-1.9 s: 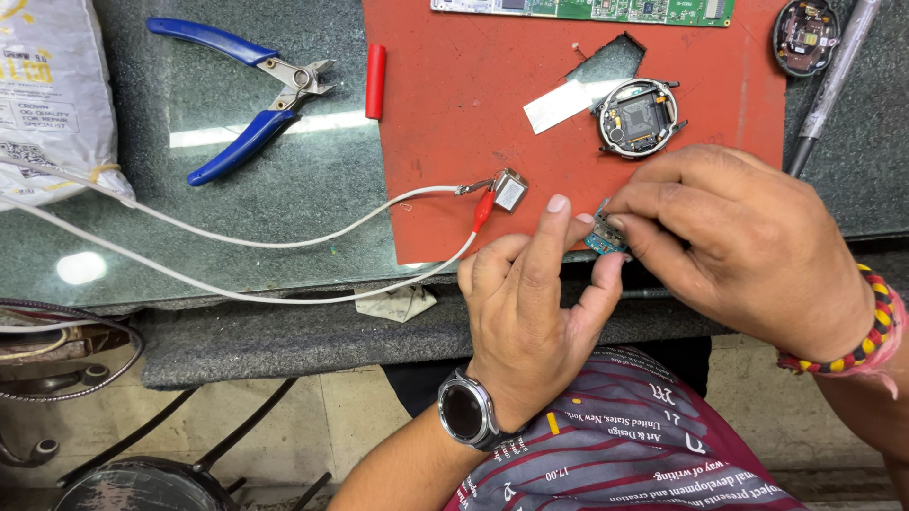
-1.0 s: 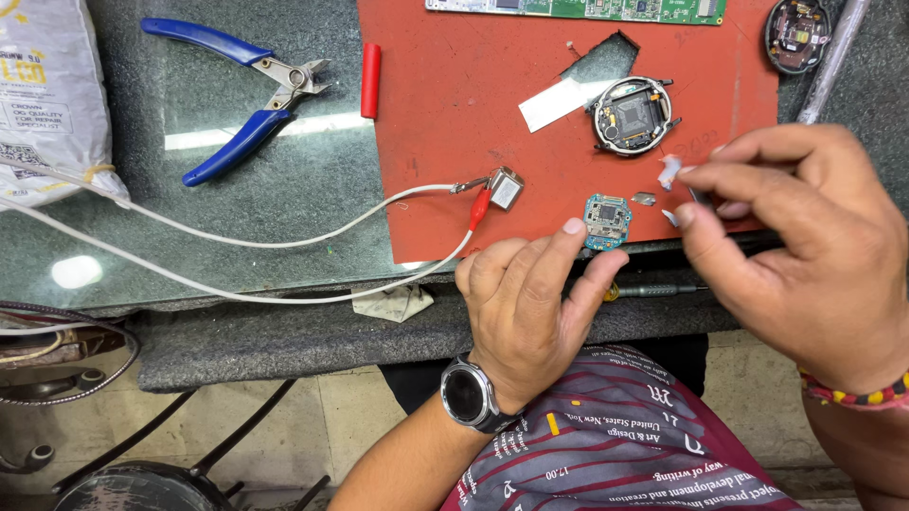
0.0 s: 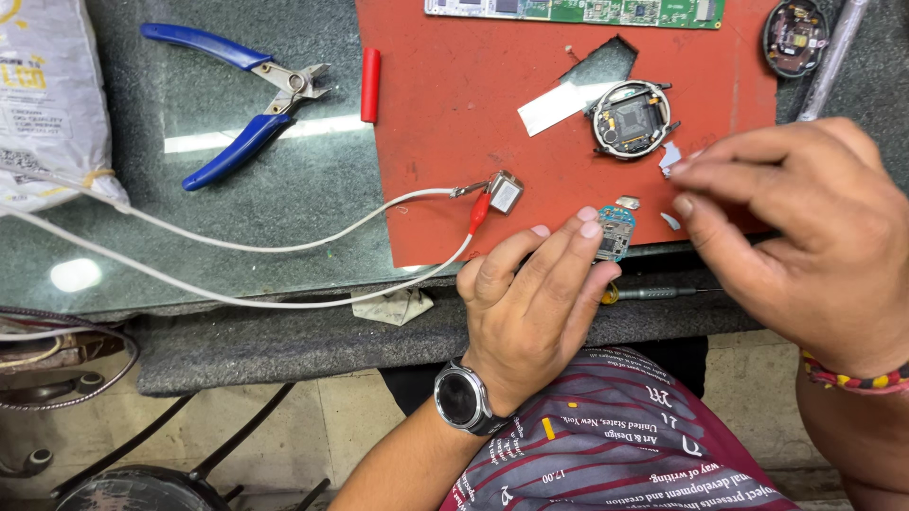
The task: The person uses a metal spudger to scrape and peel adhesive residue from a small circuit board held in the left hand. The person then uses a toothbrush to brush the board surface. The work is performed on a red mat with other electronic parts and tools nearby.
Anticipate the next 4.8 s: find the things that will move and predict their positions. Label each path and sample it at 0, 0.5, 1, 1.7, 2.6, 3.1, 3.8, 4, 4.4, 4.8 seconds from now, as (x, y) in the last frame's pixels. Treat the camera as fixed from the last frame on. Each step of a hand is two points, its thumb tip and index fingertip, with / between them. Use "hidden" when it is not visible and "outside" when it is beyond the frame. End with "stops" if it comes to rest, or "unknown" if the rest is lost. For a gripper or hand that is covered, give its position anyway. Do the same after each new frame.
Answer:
flat metal spudger: (691, 188) (690, 183) (709, 215) (705, 223) (682, 241) (635, 239) (632, 240) (645, 226) (628, 246) (625, 240)
left hand: (610, 265)/(593, 223) (616, 271)/(606, 248) stops
right hand: (677, 203)/(678, 175) (677, 199)/(694, 167) (736, 181)/(765, 146) (718, 248)/(729, 203) (702, 249)/(718, 241) (647, 249)/(665, 247) (634, 256)/(657, 254) (638, 249)/(668, 247) (637, 270)/(656, 260) (633, 264)/(653, 256)

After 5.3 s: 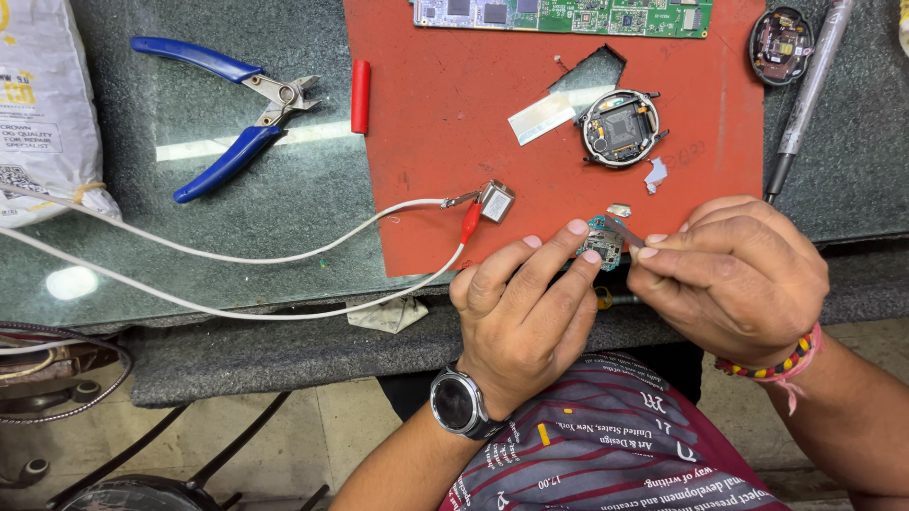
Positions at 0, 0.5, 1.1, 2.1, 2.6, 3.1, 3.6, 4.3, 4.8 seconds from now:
flat metal spudger: (628, 234) (658, 181) (656, 166) (664, 185) (656, 209) (622, 230) (607, 247) (610, 236) (615, 232)
small gray-backed metal cover: (619, 210) (619, 210) (619, 210) (619, 210) (619, 210) (614, 212) (590, 215) stops
right hand: (626, 253)/(651, 250) (619, 243)/(631, 211) (607, 253)/(602, 226) (653, 221)/(685, 186) (662, 225)/(669, 200) (657, 254)/(655, 225) (631, 270)/(633, 249) (633, 253)/(637, 237) (639, 240)/(644, 225)

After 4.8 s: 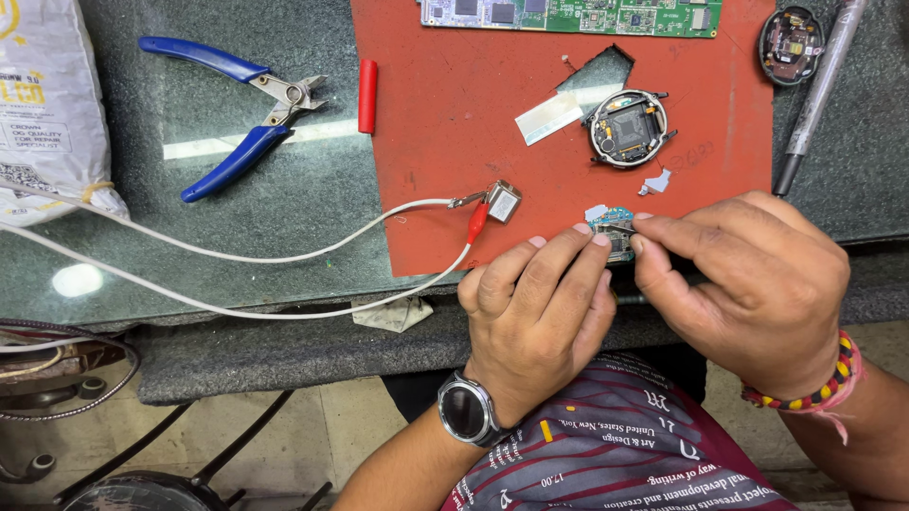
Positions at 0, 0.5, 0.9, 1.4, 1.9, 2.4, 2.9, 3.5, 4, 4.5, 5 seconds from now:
small teal circuit board: (614, 234) (615, 235) (610, 229) (594, 241) (594, 246) (607, 253) (603, 251) (609, 231) (627, 244) (624, 242) (633, 244)
flat metal spudger: (621, 229) (678, 191) hidden hidden hidden hidden hidden hidden hidden hidden (698, 192)
left hand: (604, 274)/(608, 237) (610, 272)/(604, 229) (605, 274)/(597, 230) (595, 272)/(566, 225) (592, 273)/(574, 229) (606, 276)/(581, 231) (605, 277)/(586, 232) (611, 274)/(609, 242) (618, 278)/(612, 247) (618, 272)/(612, 247) (633, 281)/(604, 239)
right hand: (644, 237)/(650, 221) (692, 213)/(698, 185) (617, 249)/(613, 222) (609, 241)/(617, 221) (599, 240)/(616, 216) (624, 264)/(622, 235) (612, 263)/(616, 234) (617, 250)/(633, 226) (644, 255)/(644, 218) (640, 229)/(651, 207) (737, 204)/(746, 194)

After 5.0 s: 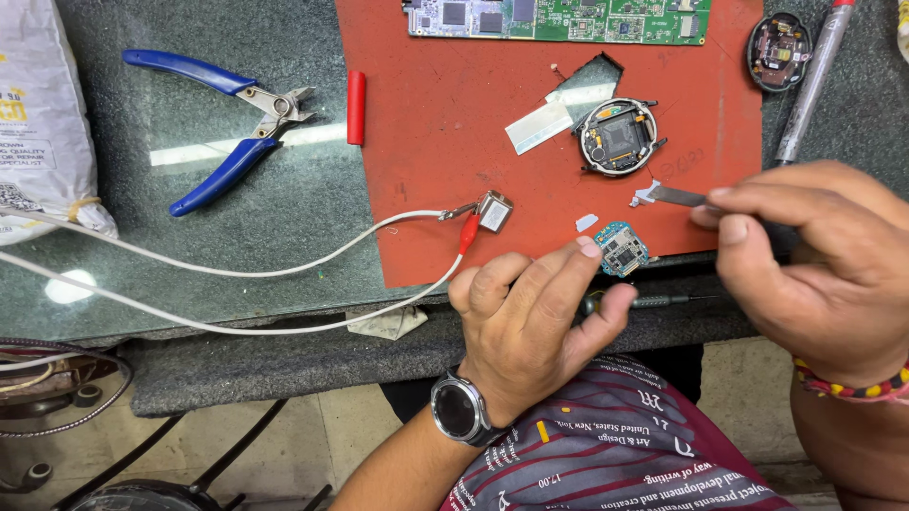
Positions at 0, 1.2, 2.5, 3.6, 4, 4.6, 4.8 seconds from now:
flat metal spudger: (685, 197) (671, 225) (623, 236) (623, 236) (617, 239) (622, 235) (625, 235)
left hand: (623, 286)/(591, 246) (613, 280)/(593, 226) (614, 277)/(596, 251) stops
right hand: (723, 208)/(731, 199) (704, 235)/(718, 216) (657, 257)/(643, 230) (663, 250)/(647, 229) (662, 249)/(642, 229) (660, 246)/(648, 226) (659, 245)/(649, 226)

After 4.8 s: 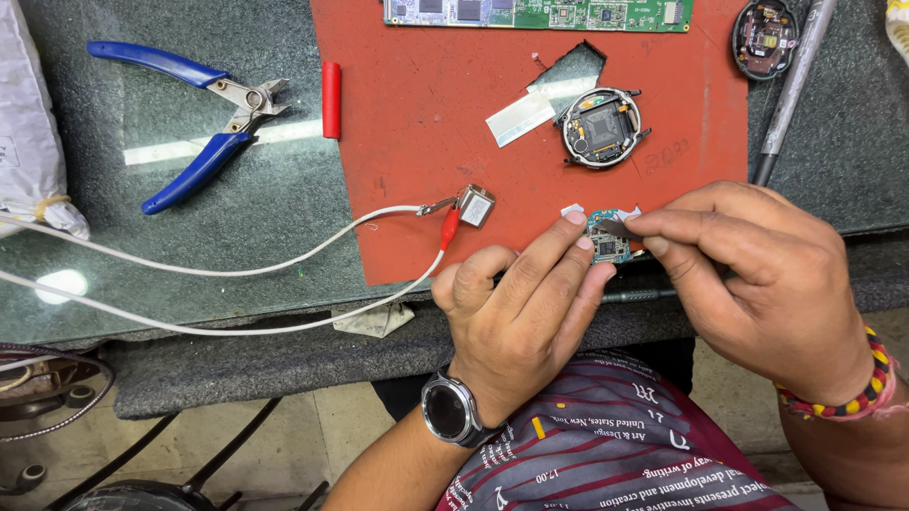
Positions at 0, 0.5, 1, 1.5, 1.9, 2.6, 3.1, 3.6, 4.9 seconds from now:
flat metal spudger: (615, 227) (610, 230) (659, 210) (657, 230) (702, 210) (632, 220) stops
jagged gray adhesive scrap: (629, 213) (629, 213) (629, 213) (622, 208) (626, 189) stops
left hand: (604, 268)/(585, 240) (605, 269)/(582, 242) (602, 269)/(586, 247) (605, 275)/(585, 252) (619, 281)/(585, 237) (592, 273)/(580, 215) stops
right hand: (650, 236)/(639, 217) (651, 244)/(634, 221) (684, 216)/(681, 187) (700, 220)/(672, 210) (733, 205)/(731, 190) (673, 224)/(647, 205) (672, 217)/(649, 203) stops

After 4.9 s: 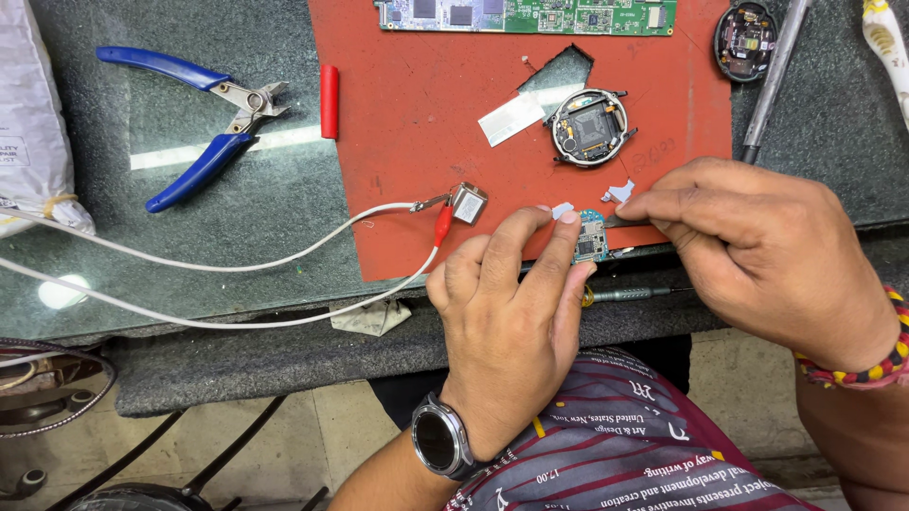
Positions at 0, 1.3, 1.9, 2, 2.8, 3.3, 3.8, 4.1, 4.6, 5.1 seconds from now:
flat metal spudger: (625, 221) (622, 221) (623, 220) (624, 222) (624, 224) (635, 231) (645, 229) (649, 227) (656, 200) (667, 179)
left hand: (587, 272)/(573, 218) (588, 271)/(574, 217) (587, 274)/(571, 218) (588, 275)/(572, 219) (587, 274)/(573, 220) (594, 271)/(565, 224) (600, 277)/(594, 244) (591, 280)/(573, 281) (611, 273)/(571, 228) (596, 273)/(575, 234)
right hand: (662, 217)/(637, 207) (658, 212)/(636, 203) (664, 215)/(637, 205) (666, 217)/(638, 208) (655, 216)/(636, 209) (662, 218)/(649, 214) (676, 218)/(664, 213) (679, 214)/(667, 210) (682, 200)/(674, 183) (618, 276)/(619, 255)

